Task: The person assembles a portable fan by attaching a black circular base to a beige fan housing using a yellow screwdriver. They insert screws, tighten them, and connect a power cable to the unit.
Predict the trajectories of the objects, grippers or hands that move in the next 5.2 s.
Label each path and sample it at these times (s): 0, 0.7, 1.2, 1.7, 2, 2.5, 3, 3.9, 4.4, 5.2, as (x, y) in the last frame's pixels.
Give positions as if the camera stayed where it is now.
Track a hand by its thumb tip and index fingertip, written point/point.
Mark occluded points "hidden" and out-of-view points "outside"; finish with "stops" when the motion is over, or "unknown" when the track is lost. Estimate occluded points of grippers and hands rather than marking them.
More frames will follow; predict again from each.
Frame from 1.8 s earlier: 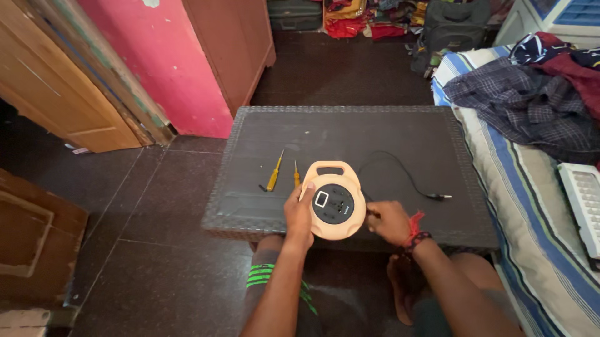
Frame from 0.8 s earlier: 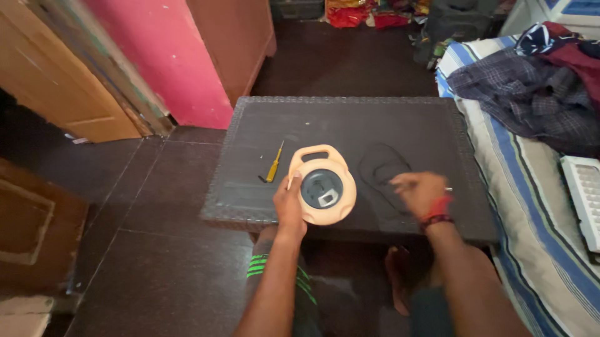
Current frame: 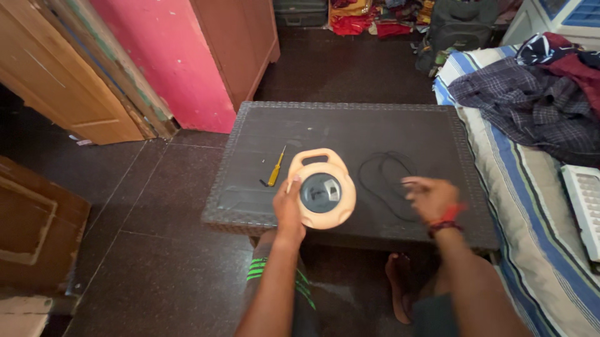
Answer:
beige round extension reel with black socket centre: (321, 190) (328, 195) (318, 189) (334, 197) (324, 191) (334, 196) (336, 194) (336, 196) (343, 196) (352, 206)
black power cable with plug: (387, 183) (402, 180) (390, 180) (406, 182) (394, 183) (407, 182) (404, 182) (411, 187) stops
left hand: (296, 177)/(302, 175) (306, 180)/(312, 177) (292, 176)/(302, 175) (310, 180)/(318, 180) (299, 178)/(306, 177) (311, 180)/(316, 177) (312, 180)/(317, 177) (315, 181)/(318, 178) (326, 181)/(326, 177) (344, 190)/(335, 183)
right hand: (415, 186)/(407, 182) (373, 209)/(369, 187) (412, 182)/(411, 177) (374, 215)/(370, 201) (417, 182)/(413, 182) (370, 212)/(371, 202) (379, 205)/(378, 199) (359, 217)/(358, 193) (348, 223)/(340, 219) (355, 199)/(358, 220)

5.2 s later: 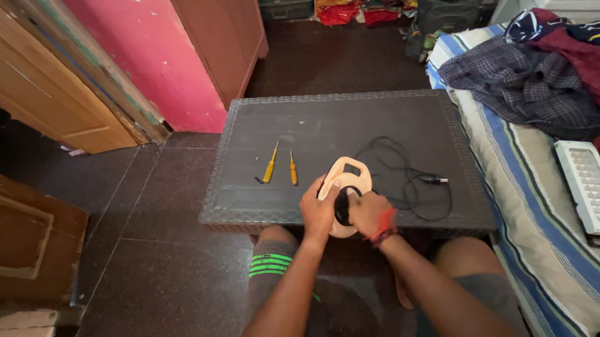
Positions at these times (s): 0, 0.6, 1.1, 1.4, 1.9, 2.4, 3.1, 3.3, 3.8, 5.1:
black power cable with plug: (407, 176) (408, 176) (404, 176) (405, 175) (390, 173) (389, 171) (382, 166) stops
left hand: (336, 182)/(327, 175) (320, 180)/(314, 175) (324, 179)/(319, 173) (327, 180)/(311, 178) (332, 180)/(318, 194) (331, 180)/(318, 180) (328, 180)/(323, 179) (336, 184)/(327, 180) (322, 181)/(317, 178) (325, 190)/(327, 185)
right hand: (348, 190)/(353, 210) (336, 216)/(345, 193) (347, 201)/(333, 204) (335, 209)/(347, 186) (353, 196)/(344, 210) (340, 206)/(361, 206) (342, 213)/(359, 197) (350, 194)/(364, 205) (338, 210)/(353, 183) (347, 213)/(352, 189)

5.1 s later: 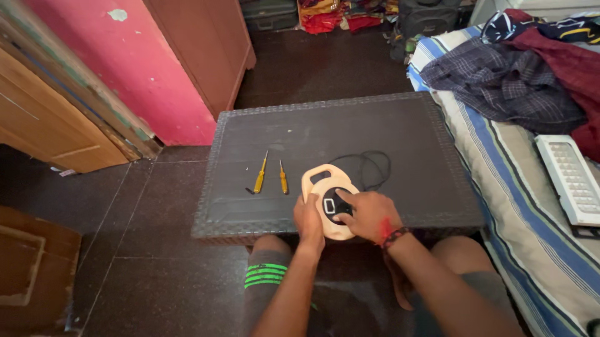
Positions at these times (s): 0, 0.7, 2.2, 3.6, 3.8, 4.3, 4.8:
beige round extension reel with black socket centre: (333, 201) (335, 190) (346, 191) (328, 191) (325, 188) (339, 186) (335, 187)
black power cable with plug: (368, 168) (387, 178) (375, 178) (361, 163) (360, 162) (349, 148) (359, 166)
left hand: (314, 195)/(317, 190) (321, 187)/(318, 177) (333, 196)/(327, 178) (311, 185)/(307, 177) (307, 185)/(303, 176) (327, 188)/(321, 177) (319, 182)/(314, 174)
right hand: (336, 217)/(340, 194) (344, 206)/(345, 183) (352, 191)/(346, 212) (330, 207)/(352, 188) (326, 205)/(345, 184) (345, 188)/(339, 203) (339, 206)/(352, 188)

